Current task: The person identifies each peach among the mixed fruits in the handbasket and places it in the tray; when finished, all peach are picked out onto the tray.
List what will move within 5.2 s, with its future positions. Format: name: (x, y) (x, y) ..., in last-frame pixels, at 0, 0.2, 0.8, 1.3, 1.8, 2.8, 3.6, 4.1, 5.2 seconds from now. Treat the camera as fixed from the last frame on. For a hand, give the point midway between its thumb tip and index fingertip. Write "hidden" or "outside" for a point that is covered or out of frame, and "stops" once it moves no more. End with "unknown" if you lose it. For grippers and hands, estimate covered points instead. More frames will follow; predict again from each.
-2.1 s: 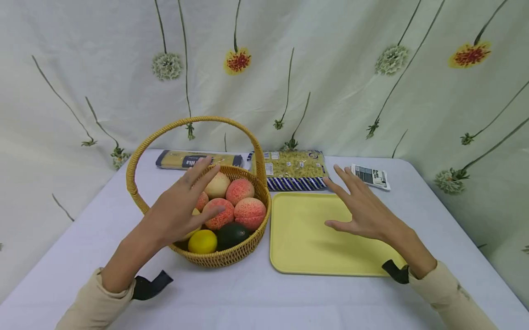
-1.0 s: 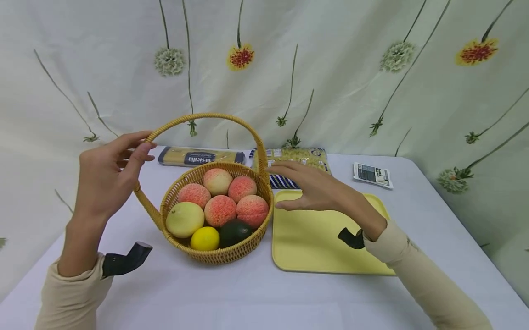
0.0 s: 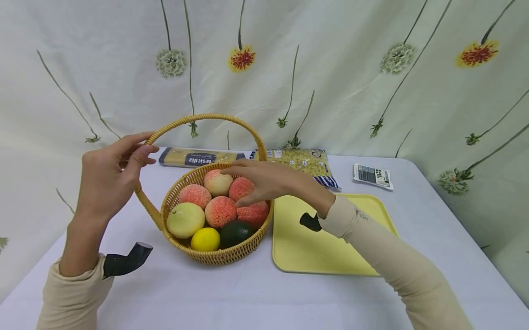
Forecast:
right hand: (218, 189) (212, 187) (202, 177) (199, 172) (199, 175) (200, 182) (203, 179) (201, 174) (206, 176)

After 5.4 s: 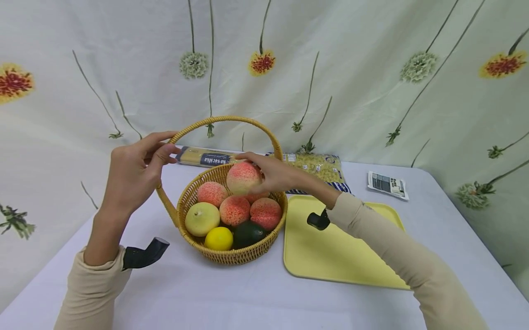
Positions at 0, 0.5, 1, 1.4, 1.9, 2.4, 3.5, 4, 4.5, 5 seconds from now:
pink and pale yellow peach: (245, 180) (265, 190) (283, 198) (297, 201) (304, 202) (310, 203) (305, 206) stops
right hand: (231, 175) (253, 188) (272, 197) (284, 198) (292, 201) stops

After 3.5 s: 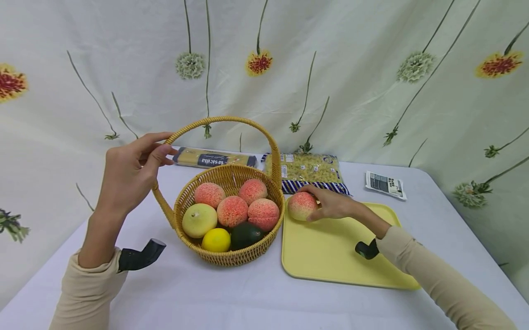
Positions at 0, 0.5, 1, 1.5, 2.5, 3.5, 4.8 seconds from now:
right hand: (290, 206) (294, 205) (295, 206) (293, 203) (283, 188) (230, 186) (197, 173)

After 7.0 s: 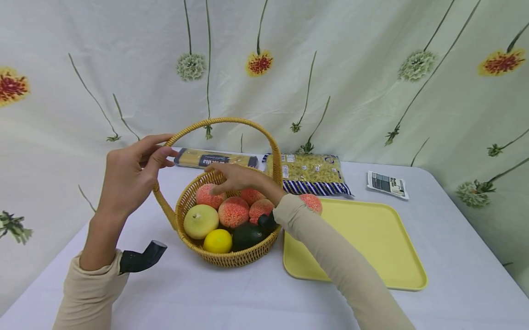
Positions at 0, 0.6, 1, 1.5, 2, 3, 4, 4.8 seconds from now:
pink-red peach: (211, 197) (211, 197) (211, 197) (211, 196) (211, 195) (209, 187) (215, 188) (243, 204)
right hand: (197, 181) (199, 192) (198, 190) (197, 191) (197, 191) (195, 183) (200, 185) (230, 200)

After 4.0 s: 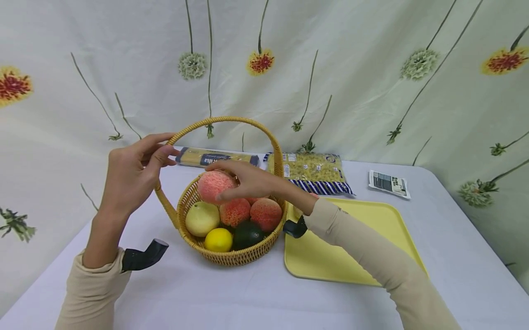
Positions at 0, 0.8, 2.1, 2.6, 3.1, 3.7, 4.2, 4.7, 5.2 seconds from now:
pink-red peach: (217, 187) (244, 203) (305, 201) (332, 202) (348, 202) (349, 205) (347, 210) stops
right hand: (202, 184) (232, 199) (293, 198) (321, 198) (336, 198) (338, 201) (335, 205) stops

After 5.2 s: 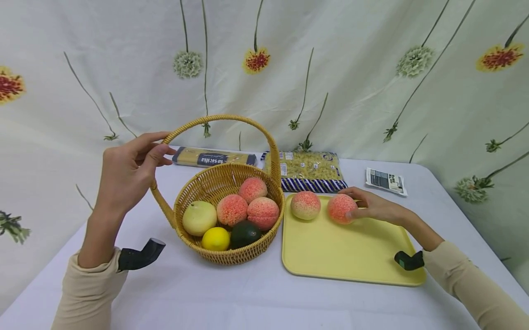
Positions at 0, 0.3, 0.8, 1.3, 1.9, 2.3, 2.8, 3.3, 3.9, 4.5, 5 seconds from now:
right hand: (331, 204) (331, 204) (332, 199) (326, 183) (294, 184) (277, 188) (255, 192) (233, 192) (215, 193) (212, 196) (209, 199)

